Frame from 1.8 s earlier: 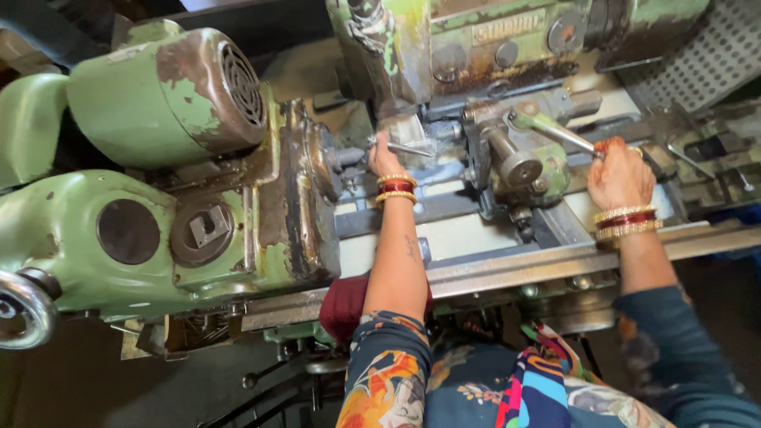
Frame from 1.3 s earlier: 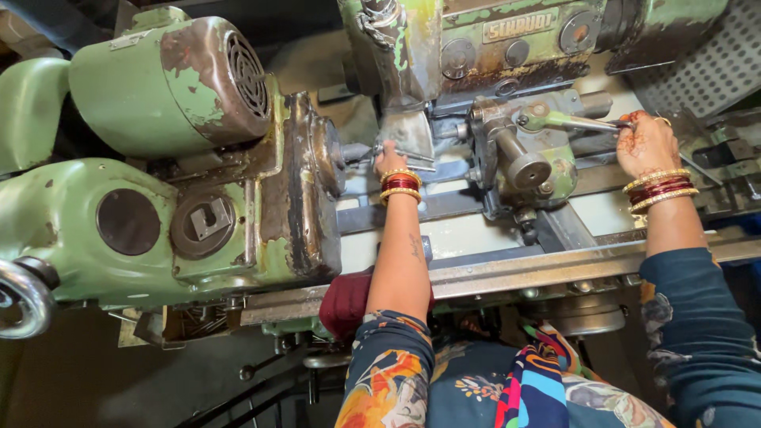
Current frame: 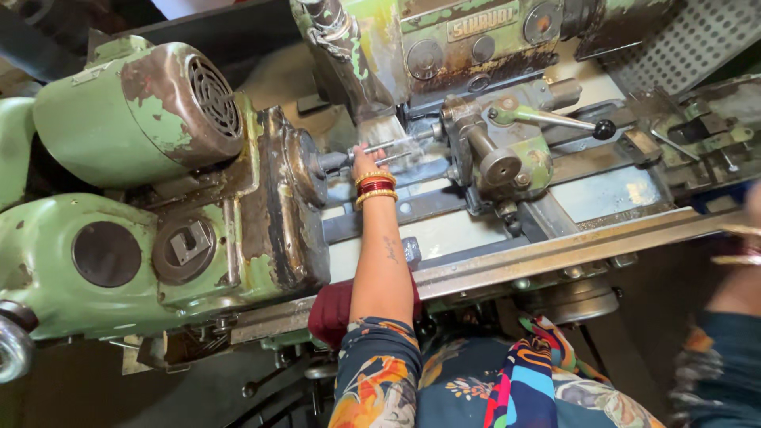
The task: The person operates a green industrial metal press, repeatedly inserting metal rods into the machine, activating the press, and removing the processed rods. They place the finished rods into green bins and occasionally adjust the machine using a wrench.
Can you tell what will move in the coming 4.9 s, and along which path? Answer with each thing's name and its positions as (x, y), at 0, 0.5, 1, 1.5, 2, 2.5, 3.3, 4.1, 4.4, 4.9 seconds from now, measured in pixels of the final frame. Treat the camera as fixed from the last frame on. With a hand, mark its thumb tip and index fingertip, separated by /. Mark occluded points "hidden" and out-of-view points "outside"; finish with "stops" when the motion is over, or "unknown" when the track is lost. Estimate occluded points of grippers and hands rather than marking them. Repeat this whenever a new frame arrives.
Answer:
steel rod: (395, 157) (344, 239) (249, 392) (330, 422) outside outside outside outside outside outside
steel rod: (392, 143) (375, 148) (375, 148) hidden hidden hidden hidden hidden hidden hidden
metal ring clamp with screw handle: hidden hidden (217, 362) (333, 407) outside outside outside outside outside (325, 399)
left hand: (353, 148)/(365, 145) (435, 182)/(411, 169) (228, 366)/(220, 359) (338, 411)/(318, 408) outside outside outside outside outside outside
right hand: (697, 147)/(694, 139) (630, 229)/(636, 219) (538, 303)/(528, 295) (356, 384)/(353, 387) (320, 420)/outside outside outside outside outside (344, 401)/(347, 403)

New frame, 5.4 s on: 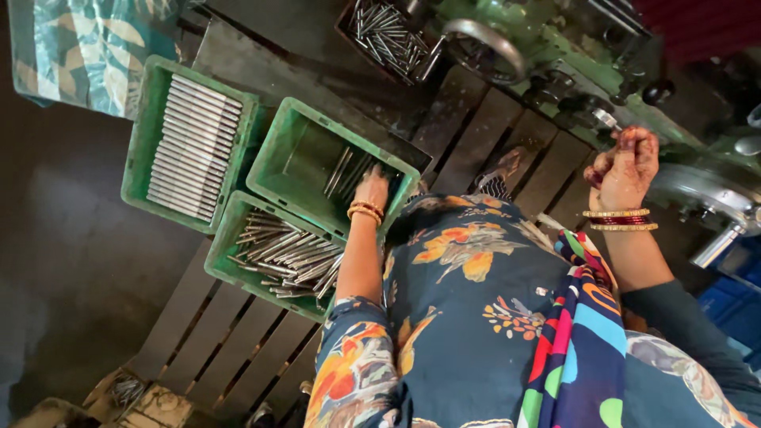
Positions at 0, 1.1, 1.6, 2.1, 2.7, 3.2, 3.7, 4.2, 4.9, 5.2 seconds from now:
metal ring clamp with screw handle: (606, 120) (660, 120) (653, 120) (645, 123) (649, 119) (641, 124) (645, 126) (594, 104) (560, 97) (529, 108)
left hand: (380, 182)/(383, 175) (380, 174)/(382, 173) (383, 193)/(380, 196) (376, 185)/(376, 179) (341, 182)/(340, 184) (361, 182)/(359, 181) (342, 173)/(340, 164) (283, 203)/(286, 210) (256, 214)/(254, 213) (229, 191)/(244, 189)
right hand: (630, 133)/(631, 138) (680, 139)/(680, 144) (673, 140)/(675, 145) (669, 139)/(667, 148) (672, 143)/(672, 148) (666, 140)/(666, 147) (671, 145)/(670, 151) (615, 123)/(615, 130) (583, 110)/(583, 115) (549, 129)/(552, 125)

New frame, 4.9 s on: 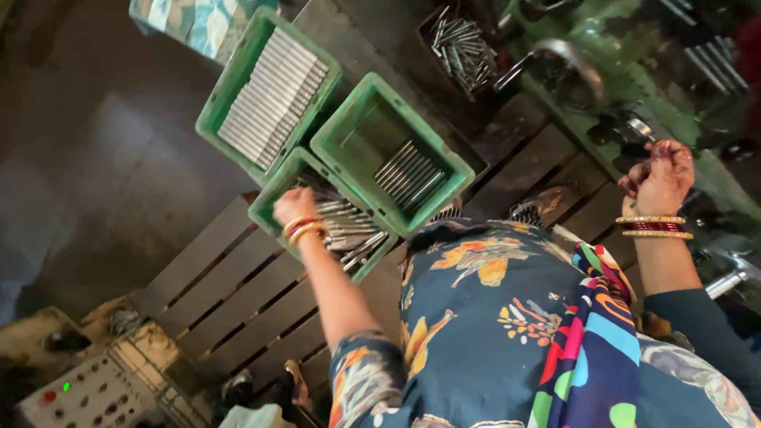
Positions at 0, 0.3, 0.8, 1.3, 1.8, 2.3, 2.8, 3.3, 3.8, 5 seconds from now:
steel rod: hidden (351, 186) outside outside outside hidden outside outside outside outside
metal ring clamp with screw handle: (641, 128) (697, 125) outside outside outside hidden outside outside outside outside
left hand: (306, 190)/(303, 189) (300, 160)/(313, 161) (599, 150)/(596, 105) (631, 158)/(624, 139) (714, 196)/(697, 197) outside outside outside outside outside
right hand: (663, 145)/(661, 150) (624, 158)/(628, 154) (603, 141)/(597, 152) (617, 144)/(607, 160) (633, 197)/(610, 219) outside outside outside outside outside

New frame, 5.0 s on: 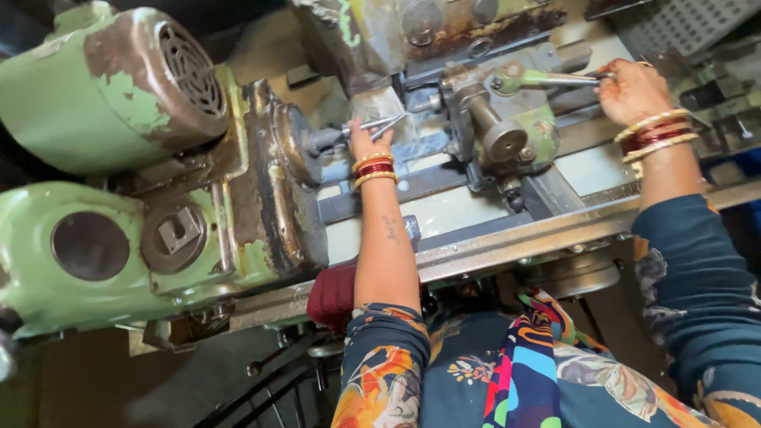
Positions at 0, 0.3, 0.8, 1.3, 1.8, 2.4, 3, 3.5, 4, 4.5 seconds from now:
green and steel lever with black knob: (553, 80) (555, 83) (560, 84) (574, 83) (589, 84) (589, 84) hidden hidden hidden hidden
steel rod: (390, 126) (388, 115) (388, 120) (384, 129) (370, 166) (327, 276) outside outside outside outside
metal ring clamp with screw handle: hidden hidden hidden hidden hidden (319, 221) (353, 358) (310, 419) outside outside
left hand: (350, 116)/(360, 114) (344, 113)/(356, 107) (345, 120)/(355, 115) (345, 123)/(356, 117) (417, 146)/(411, 148) (336, 247)/(309, 236) (345, 393)/(327, 389) outside outside outside
right hand: (607, 84)/(605, 80) (591, 111)/(598, 102) (597, 110)/(594, 105) (633, 108)/(628, 62) (645, 153)/(642, 110) (593, 257)/(580, 234) (362, 360)/(358, 366) outside outside outside

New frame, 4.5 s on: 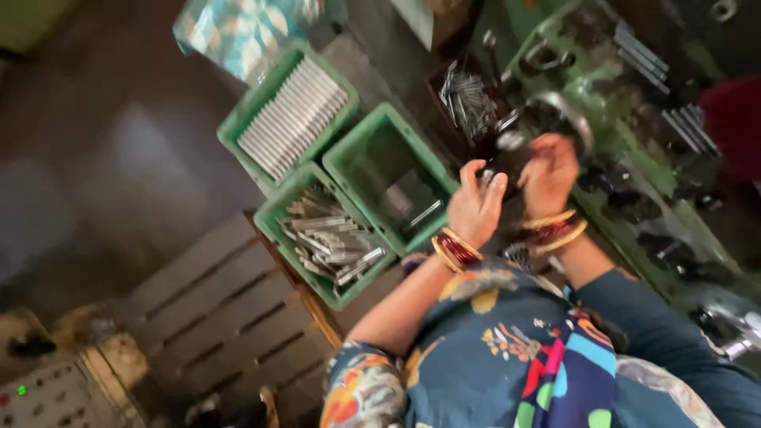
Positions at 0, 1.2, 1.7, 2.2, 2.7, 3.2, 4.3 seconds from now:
steel rod: hidden hidden (462, 173) (531, 209) (559, 170) (539, 148) (561, 180)
metal ring clamp with screw handle: (512, 141) (545, 173) (526, 158) (540, 152) (553, 167) (545, 142) (589, 157)
left hand: (494, 180)/(477, 167) (334, 216)/(333, 213) (465, 177)/(463, 154) (548, 161)/(543, 144) (578, 179)/(578, 165) (545, 139)/(547, 124) (560, 149)/(574, 149)
right hand: (547, 145)/(541, 150) (554, 180)/(546, 189) (542, 160)/(535, 172) (573, 152)/(564, 159) (561, 168)/(559, 182) (570, 190)/(577, 202) (639, 180)/(641, 160)

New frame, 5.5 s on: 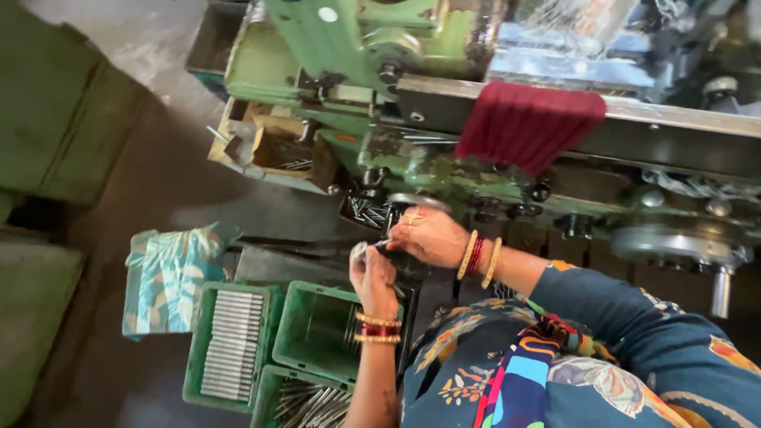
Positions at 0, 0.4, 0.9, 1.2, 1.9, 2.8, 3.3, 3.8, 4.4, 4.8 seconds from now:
steel rod: hidden hidden hidden (611, 7) (611, 7) (611, 7) (611, 7) (611, 7) (611, 7) (593, 29)
steel rod: (361, 256) (381, 271) (446, 226) (540, 151) (563, 54) (571, 46) (569, 46) (571, 43) (573, 50) (565, 28)
metal ring clamp with screw handle: (361, 250) (383, 268) (448, 223) (542, 149) (536, 28) (541, 27) (538, 27) (540, 22) (546, 28) (529, 20)
left hand: (368, 248)/(368, 249) (398, 252)/(405, 263) (472, 213)/(470, 221) (583, 127)/(569, 129) (556, 26)/(548, 35) (555, 19)/(553, 25) (556, 18)/(552, 26) (556, 16)/(554, 24) (563, 19)/(560, 30) (540, 15)/(544, 22)
right hand: (400, 241)/(395, 239) (446, 233)/(444, 226) (539, 194)/(532, 192) outside outside outside outside outside outside outside

